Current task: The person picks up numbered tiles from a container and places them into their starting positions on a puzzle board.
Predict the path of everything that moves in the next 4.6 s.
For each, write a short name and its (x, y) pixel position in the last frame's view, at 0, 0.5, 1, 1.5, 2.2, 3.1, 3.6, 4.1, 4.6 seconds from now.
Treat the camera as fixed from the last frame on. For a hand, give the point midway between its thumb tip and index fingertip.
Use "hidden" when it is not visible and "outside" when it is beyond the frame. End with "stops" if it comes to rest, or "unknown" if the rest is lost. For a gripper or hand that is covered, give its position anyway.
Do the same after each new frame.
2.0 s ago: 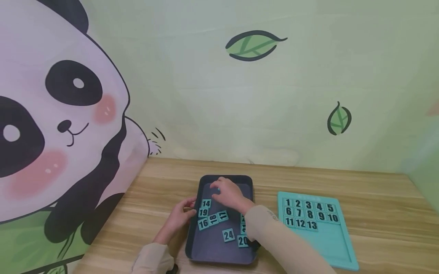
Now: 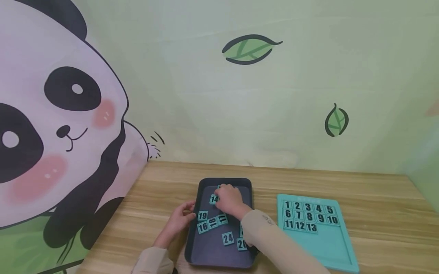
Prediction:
teal number 14 tile: (215, 199) (227, 203) (243, 211) (263, 215) (296, 218) (325, 225) (325, 228) stops
right hand: (214, 193) (225, 197) (241, 204) (259, 209) (289, 211) (315, 218) (315, 222) (310, 219) (291, 214)

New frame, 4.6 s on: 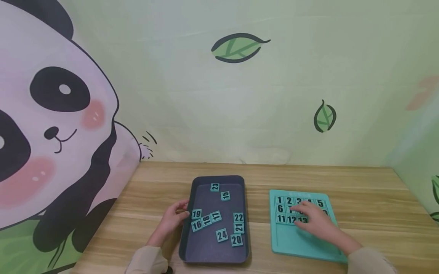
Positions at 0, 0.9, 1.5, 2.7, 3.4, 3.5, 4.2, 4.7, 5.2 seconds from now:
teal number 15 tile: (226, 196) (226, 196) (226, 196) (226, 196) (225, 195) (224, 195) (222, 198) (223, 201) (225, 206)
right hand: (283, 210) (247, 204) (224, 202) (193, 216) (215, 189) (217, 189) (219, 194) (219, 196) (222, 200)

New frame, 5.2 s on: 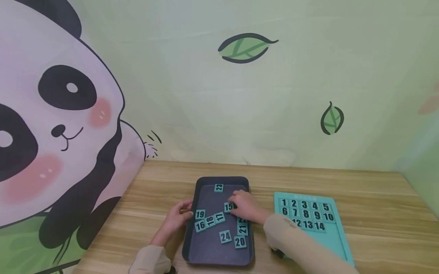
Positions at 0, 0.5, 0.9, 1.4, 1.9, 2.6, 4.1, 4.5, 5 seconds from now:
teal number 15 tile: (228, 207) (240, 211) (259, 216) (284, 220) (310, 221) (333, 227) stops
right hand: (226, 202) (237, 205) (254, 209) (276, 214) (301, 213) (322, 217) (267, 204) (236, 210) (212, 220)

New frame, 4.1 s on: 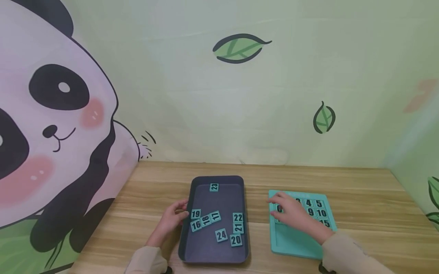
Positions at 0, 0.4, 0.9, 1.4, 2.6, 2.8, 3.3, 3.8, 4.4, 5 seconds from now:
teal number 16 tile: (196, 225) (196, 225) (196, 225) (196, 226) (204, 235) (205, 236) (215, 233) (243, 224) (275, 219) (281, 228)
right hand: (262, 202) (231, 209) (207, 219) (199, 231) (203, 226) (204, 227) (214, 224) (239, 217) (268, 213) (272, 222)

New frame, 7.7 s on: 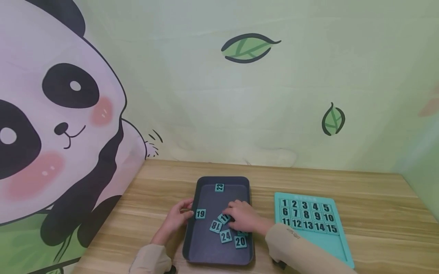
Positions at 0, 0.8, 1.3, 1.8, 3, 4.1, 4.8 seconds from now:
teal number 17 tile: (224, 218) (226, 220) (238, 224) (255, 225) (301, 232) hidden (298, 234)
right hand: (222, 213) (224, 213) (235, 217) (250, 218) (292, 225) (273, 217) (238, 215)

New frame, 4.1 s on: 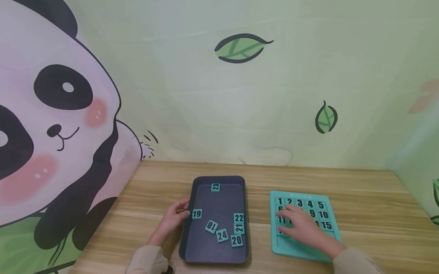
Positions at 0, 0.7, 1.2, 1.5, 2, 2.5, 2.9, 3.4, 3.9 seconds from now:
teal number 18 tile: (211, 226) (211, 226) (211, 226) (212, 227) (210, 230) (208, 231) (204, 234) (203, 234) (203, 240)
right hand: (269, 216) (234, 214) (217, 221) (210, 225) (209, 226) (207, 224) (204, 227) (200, 226) (200, 233)

